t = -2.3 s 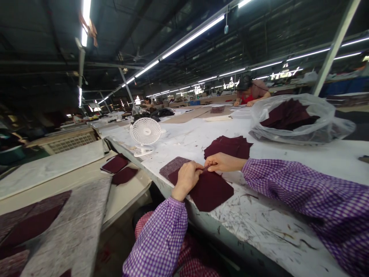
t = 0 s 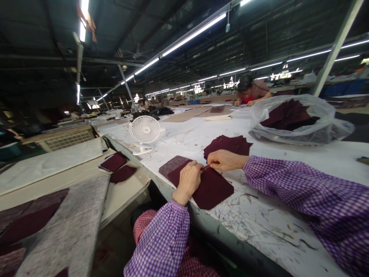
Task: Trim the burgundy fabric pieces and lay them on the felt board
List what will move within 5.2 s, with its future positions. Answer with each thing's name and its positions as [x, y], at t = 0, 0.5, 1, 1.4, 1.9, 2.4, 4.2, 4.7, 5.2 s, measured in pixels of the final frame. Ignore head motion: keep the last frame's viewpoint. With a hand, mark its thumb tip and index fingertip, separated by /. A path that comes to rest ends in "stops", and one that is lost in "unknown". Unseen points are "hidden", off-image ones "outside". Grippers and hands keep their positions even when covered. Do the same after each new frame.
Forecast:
burgundy fabric piece: [174, 168] [174, 168] [174, 168] [174, 168] [174, 168] [174, 168] hidden [178, 174] [205, 186]
left hand: [200, 171]/[204, 169] [202, 171]/[207, 174] [202, 172]/[207, 174] [195, 175]/[199, 175] [189, 177]/[192, 179] [181, 179]/[184, 179] unknown
right hand: [212, 165]/[211, 167] [213, 167]/[212, 169] [212, 162]/[206, 165] [211, 170]/[205, 172] [213, 172]/[196, 175] [204, 176]/[188, 177] [191, 176]/[187, 171] [200, 162]/[211, 185] [200, 174]/[198, 173]

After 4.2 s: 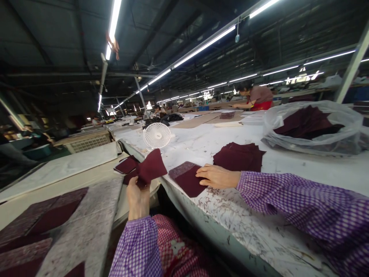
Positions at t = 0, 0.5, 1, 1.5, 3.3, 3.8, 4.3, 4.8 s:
burgundy fabric piece: hidden [189, 179] [215, 191] [222, 197] [224, 200] [221, 199] [218, 202] [217, 203]
right hand: [201, 182]/[196, 178] [210, 169]/[221, 192] [210, 180]/[207, 179] [223, 183]/[225, 179] unknown

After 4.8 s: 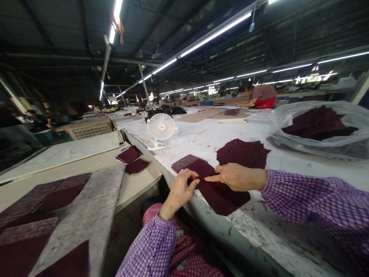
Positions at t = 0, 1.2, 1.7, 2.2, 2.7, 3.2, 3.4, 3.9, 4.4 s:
burgundy fabric piece: [223, 195] [222, 192] [234, 154] hidden hidden hidden hidden hidden hidden
burgundy fabric piece: [193, 165] [193, 165] [193, 165] [202, 169] [151, 161] [213, 177] [232, 192] stops
left hand: [197, 178]/[200, 179] [196, 181]/[198, 179] [205, 181]/[203, 180] [192, 171]/[196, 175] [141, 164]/[141, 163] [207, 188]/[210, 193] [216, 192]/[219, 197] [215, 176]/[219, 176] [215, 176]/[219, 177]
right hand: [226, 178]/[205, 179] [215, 173]/[211, 169] [245, 143]/[245, 148] [211, 160]/[209, 163] [200, 175]/[196, 168] [212, 160]/[207, 166] [220, 178]/[210, 166] [228, 168]/[222, 168] [228, 170]/[226, 172]

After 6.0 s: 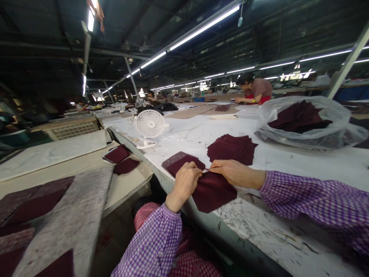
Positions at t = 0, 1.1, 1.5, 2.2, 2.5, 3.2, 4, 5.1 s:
burgundy fabric piece: [213, 191] [213, 191] [212, 190] [209, 176] [224, 151] [224, 151] hidden hidden
left hand: [201, 172]/[204, 176] [194, 175]/[198, 177] [188, 177]/[191, 180] [186, 173]/[189, 171] [198, 178]/[193, 173] [182, 168]/[185, 170] [134, 160]/[134, 162] [173, 171]/[170, 170]
right hand: [221, 171]/[210, 174] [218, 174]/[200, 175] [214, 174]/[194, 175] [208, 158]/[210, 160] [230, 143]/[229, 138] [234, 146]/[230, 143] [192, 170]/[191, 167] [180, 157]/[181, 156]

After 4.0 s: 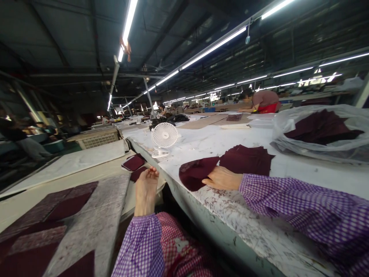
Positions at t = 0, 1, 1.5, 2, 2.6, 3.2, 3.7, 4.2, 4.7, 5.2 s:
burgundy fabric piece: [197, 172] [194, 175] [188, 159] [191, 166] [200, 183] [229, 216] [231, 201] stops
left hand: [150, 168]/[151, 170] [186, 180]/[183, 178] [193, 182]/[193, 177] [194, 182]/[195, 178] [192, 169]/[201, 175] [206, 192]/[203, 180] [216, 184]/[221, 183] [216, 184]/[223, 180] [217, 183]/[222, 180] [218, 180]/[220, 179]
right hand: [204, 180]/[203, 177] [192, 166]/[193, 166] [198, 145]/[200, 146] unknown

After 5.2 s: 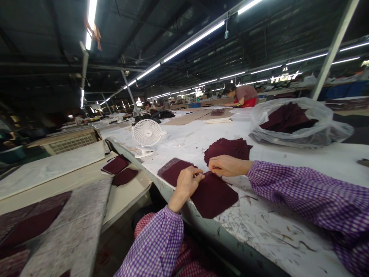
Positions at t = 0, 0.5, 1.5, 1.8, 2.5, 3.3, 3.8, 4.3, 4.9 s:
burgundy fabric piece: [174, 171] [174, 171] [174, 171] [174, 171] [174, 171] [179, 170] [175, 170] [123, 174] [208, 193]
left hand: [203, 175]/[205, 173] [202, 176]/[206, 179] [193, 182]/[195, 185] [189, 184]/[190, 186] [187, 180]/[185, 178] [179, 170]/[183, 173] [167, 166]/[170, 167] [124, 172]/[124, 172] [205, 189]/[206, 192]
right hand: [214, 171]/[213, 172] [214, 173]/[213, 176] [216, 178]/[200, 181] [211, 179]/[195, 183] [206, 181]/[199, 178] [200, 152]/[197, 154] [185, 171]/[183, 169] [185, 173]/[182, 167] [206, 179]/[198, 167]

